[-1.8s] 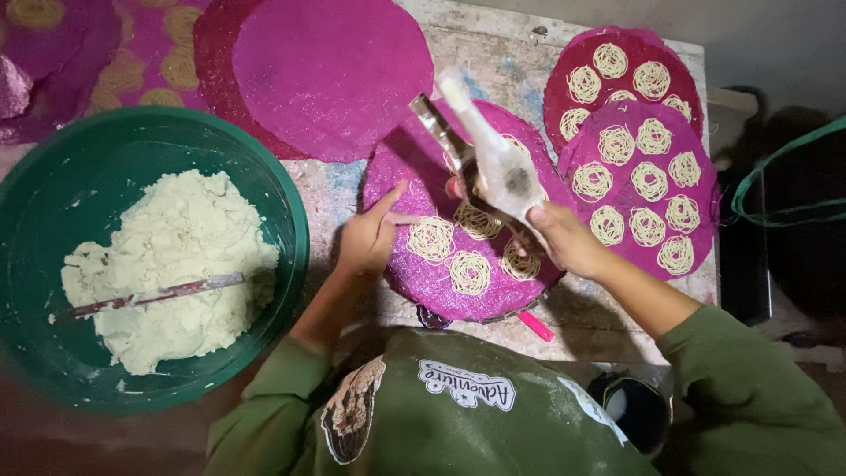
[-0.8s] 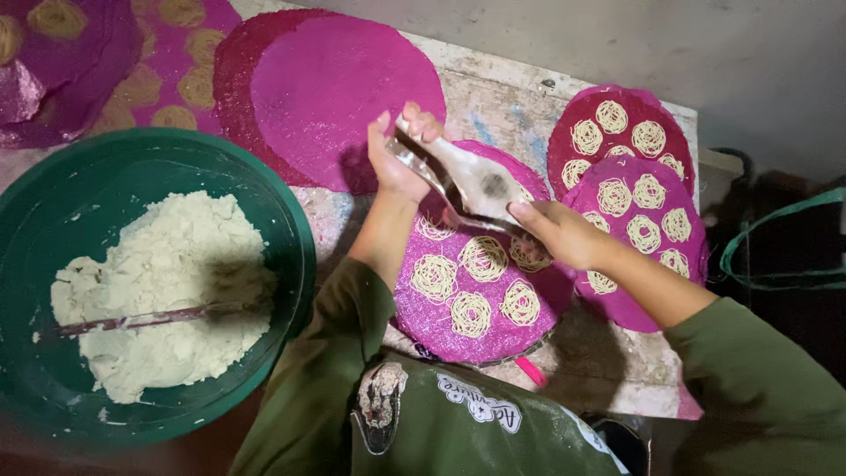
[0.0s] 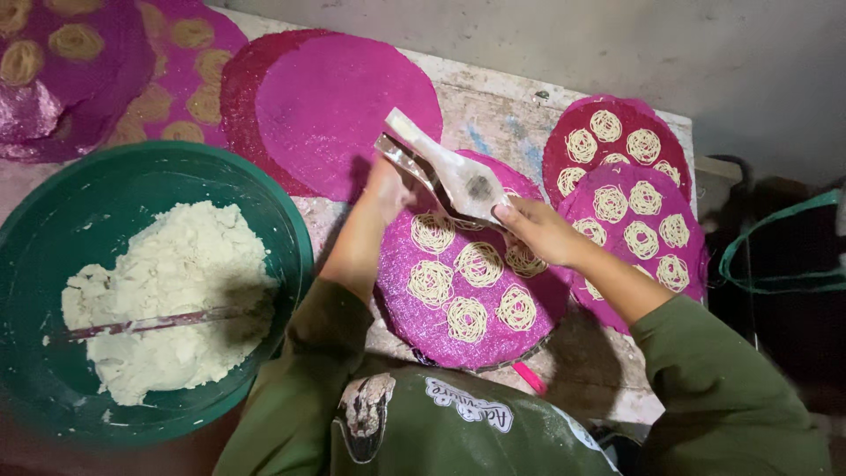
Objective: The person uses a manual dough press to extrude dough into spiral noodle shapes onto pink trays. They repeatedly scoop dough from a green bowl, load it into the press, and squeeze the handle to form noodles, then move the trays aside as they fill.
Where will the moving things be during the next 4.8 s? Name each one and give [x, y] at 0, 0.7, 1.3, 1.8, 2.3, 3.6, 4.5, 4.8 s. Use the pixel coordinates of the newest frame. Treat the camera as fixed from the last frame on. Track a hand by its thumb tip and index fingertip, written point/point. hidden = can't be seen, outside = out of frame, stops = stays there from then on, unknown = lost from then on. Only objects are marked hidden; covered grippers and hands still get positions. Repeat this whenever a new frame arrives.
manual dough press: [460, 185] [474, 152] [456, 101] [464, 92] [487, 84] [536, 81] [589, 71] [629, 86]
left hand: [394, 139]/[419, 147] [374, 72]/[421, 68] [368, 42]/[388, 56] [375, 30]/[398, 46] [424, 78]/[455, 110] [448, 8]/[470, 32] [521, 65]/[522, 99] [527, 107]/[503, 84]
right hand: [498, 209]/[501, 230] [522, 163]/[510, 207] [494, 112]/[501, 140] [504, 104]/[510, 124] [524, 108]/[527, 136] [572, 92]/[572, 109] [624, 99]/[632, 100] [654, 131]/[641, 160]

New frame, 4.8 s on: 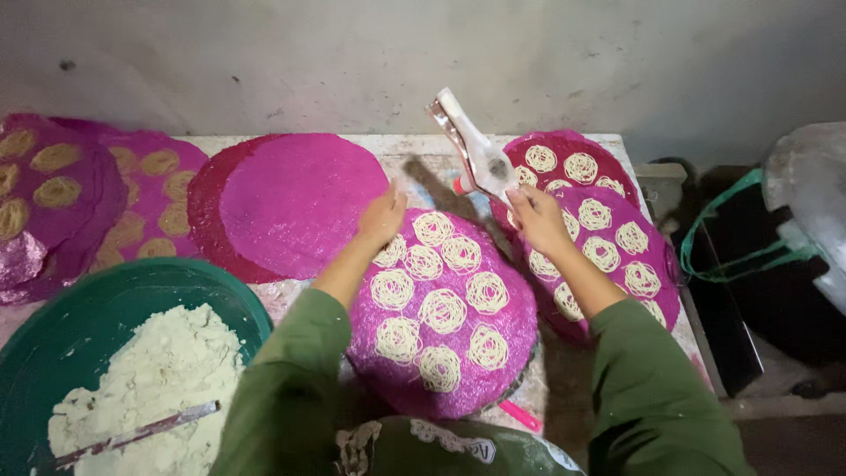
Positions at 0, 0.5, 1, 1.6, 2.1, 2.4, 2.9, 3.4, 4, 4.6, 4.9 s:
manual dough press: [482, 159] outside outside outside outside outside outside outside outside outside outside
wooden spatula: [135, 435] hidden hidden [99, 464] [147, 376] [120, 428] [164, 446] [167, 395] [180, 360] [104, 387] [152, 385]
round pink mesh mat: [442, 312] [402, 311] stops
left hand: [411, 188]/[394, 172] outside outside outside outside outside outside outside outside outside outside
right hand: [510, 189]/[513, 212] outside outside outside outside outside outside outside outside outside outside

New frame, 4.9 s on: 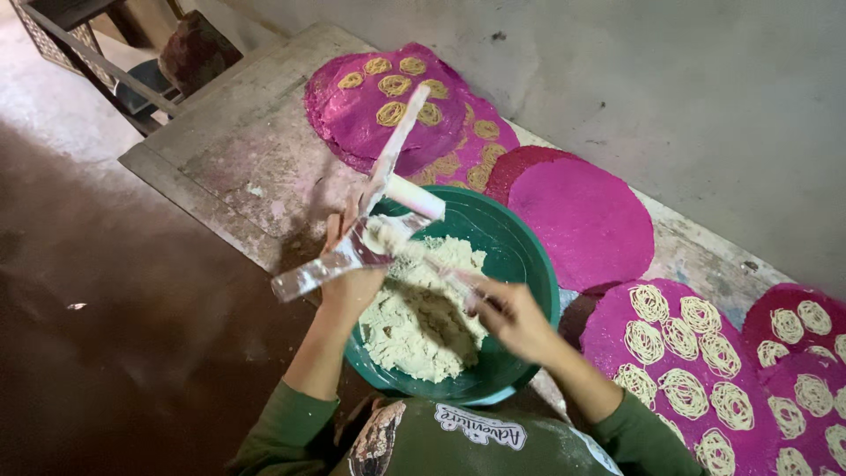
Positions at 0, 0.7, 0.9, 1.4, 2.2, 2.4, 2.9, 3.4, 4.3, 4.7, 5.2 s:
manual dough press: [373, 231] [419, 272] [388, 268] [325, 227] [479, 339] [490, 399] [606, 435] outside outside outside [700, 436]
wooden spatula: [456, 282] [488, 291] [466, 271] [449, 263] [337, 314] stops
round pink mesh mat: [681, 381] [681, 381] [681, 381] [681, 381] [681, 381] [681, 381] [681, 381] [674, 403] [695, 398] [706, 398] [706, 398]
left hand: [392, 246]/[380, 210] [437, 287]/[441, 231] [403, 288]/[396, 242] [347, 236]/[334, 215] [502, 362]/[490, 333] [531, 406]/[525, 375] outside/[686, 457] [641, 388]/[642, 378] [650, 446]/[645, 426] [721, 375]/[784, 381] [667, 335]/[691, 353]
right hand: [469, 305]/[451, 271] [474, 303]/[459, 283] [513, 287]/[468, 267] [497, 297]/[457, 267] [587, 402]/[641, 393] [584, 465]/[619, 457] outside outside outside outside outside

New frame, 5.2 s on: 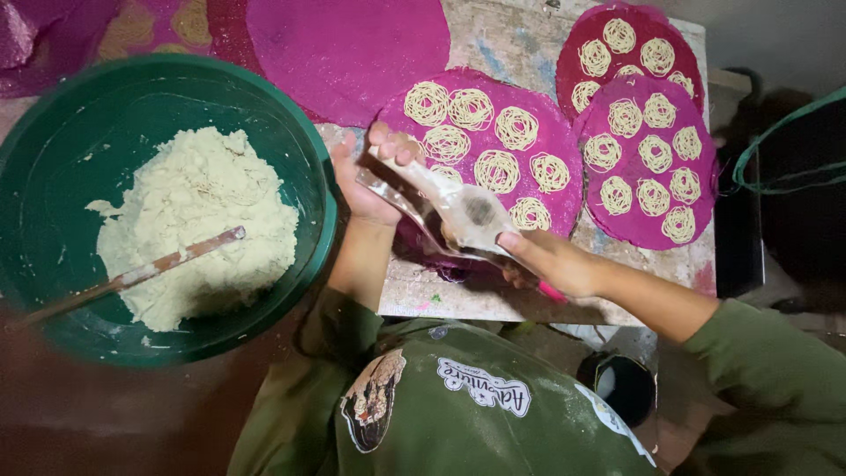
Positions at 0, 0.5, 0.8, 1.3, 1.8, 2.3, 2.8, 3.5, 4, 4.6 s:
manual dough press: [460, 216] [464, 212] [473, 187] [492, 179] [584, 297] [540, 304] stops
round pink mesh mat: [478, 165] [478, 165] [478, 165] [478, 165] [478, 165] [475, 185] [471, 189] [446, 193] [584, 199] [650, 251]
left hand: [349, 137]/[376, 146] [354, 130]/[379, 141] [362, 114]/[392, 122] [408, 207]/[421, 186] [380, 227]/[375, 198] [386, 203]/[369, 180] [394, 201]/[390, 191] [375, 193]/[369, 184] [551, 168]/[548, 160] [571, 124]/[572, 107]
right hand: [508, 233]/[508, 271] [511, 230]/[515, 265] [515, 219]/[519, 243] [540, 222]/[525, 230] [585, 341]/[620, 311] [584, 317]/[607, 275] [573, 142]/[577, 131] [562, 148]/[567, 141] [751, 199]/[758, 192] [707, 304]/[727, 265]

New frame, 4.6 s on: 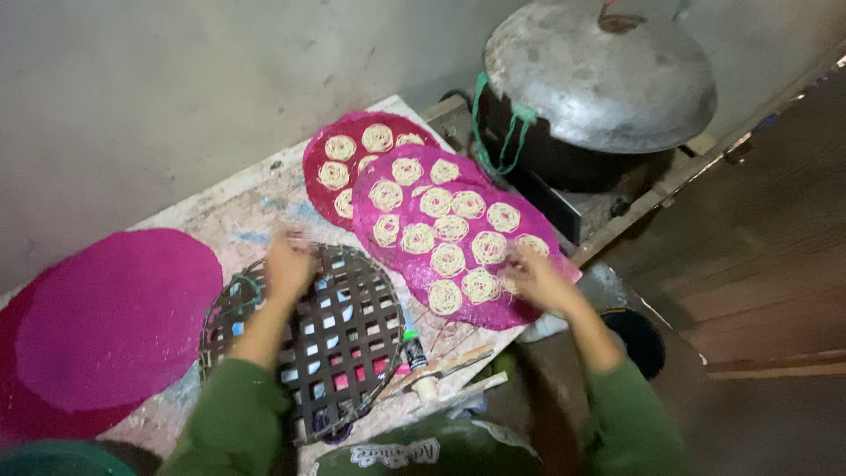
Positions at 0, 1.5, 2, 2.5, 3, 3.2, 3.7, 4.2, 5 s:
manual dough press: [426, 383] [557, 283] [448, 272] [272, 376] [251, 369] [228, 378] [240, 350] [264, 317] [210, 325]
round pink mesh mat: [484, 254] [481, 232] stops
round pink mesh mat: [119, 320] [291, 286] [297, 337] [247, 356] [247, 356] [247, 356] [247, 356] [262, 350] [245, 337]
dark woven lattice tray: [304, 341] [312, 367] hidden hidden hidden hidden hidden hidden hidden
left hand: [307, 245]/[299, 232] [321, 341]/[319, 338] [308, 392]/[305, 365] [81, 400]/[113, 399] [82, 398]/[111, 398] [41, 411]/[83, 408] [85, 379]/[129, 360] [213, 431]/[198, 394] [49, 365]/[85, 364]
right hand: [510, 284]/[500, 243] [547, 366]/[540, 329] [453, 362]/[437, 323] [296, 373]/[341, 406] [255, 383]/[313, 386] [237, 398]/[295, 401] [253, 374]/[300, 380] [283, 336]/[316, 349] [212, 324]/[262, 328]

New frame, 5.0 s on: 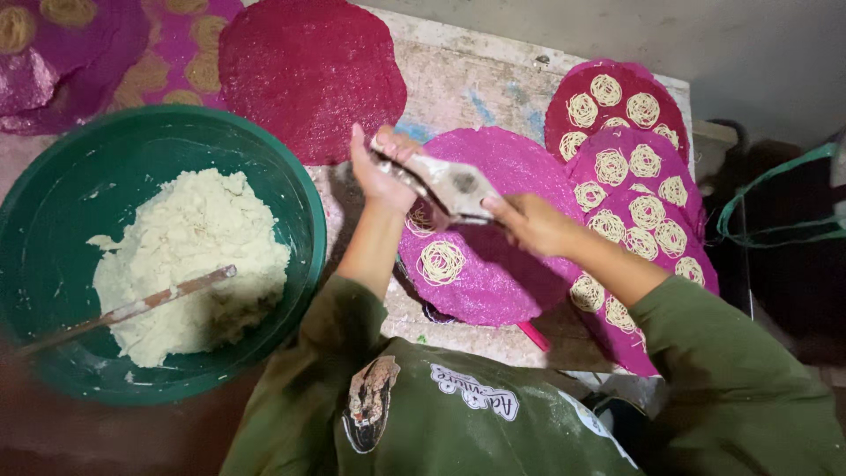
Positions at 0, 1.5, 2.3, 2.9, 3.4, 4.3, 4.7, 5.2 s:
manual dough press: [446, 185] [516, 170] outside [71, 370] outside outside outside outside
wooden spatula: [130, 311] [130, 311] [130, 311] hidden hidden [136, 284] [190, 197] [160, 220]
round pink mesh mat: [489, 227] [500, 240] [462, 212] stops
left hand: [351, 124]/[377, 147] [406, 235]/[408, 214] outside/[269, 470] outside/[45, 390] outside outside outside outside
right hand: [486, 200]/[496, 228] [548, 220]/[528, 234] outside/[345, 457] [156, 299]/[112, 301] outside [73, 308]/[58, 296] [89, 238]/[93, 226] [114, 234]/[95, 226]

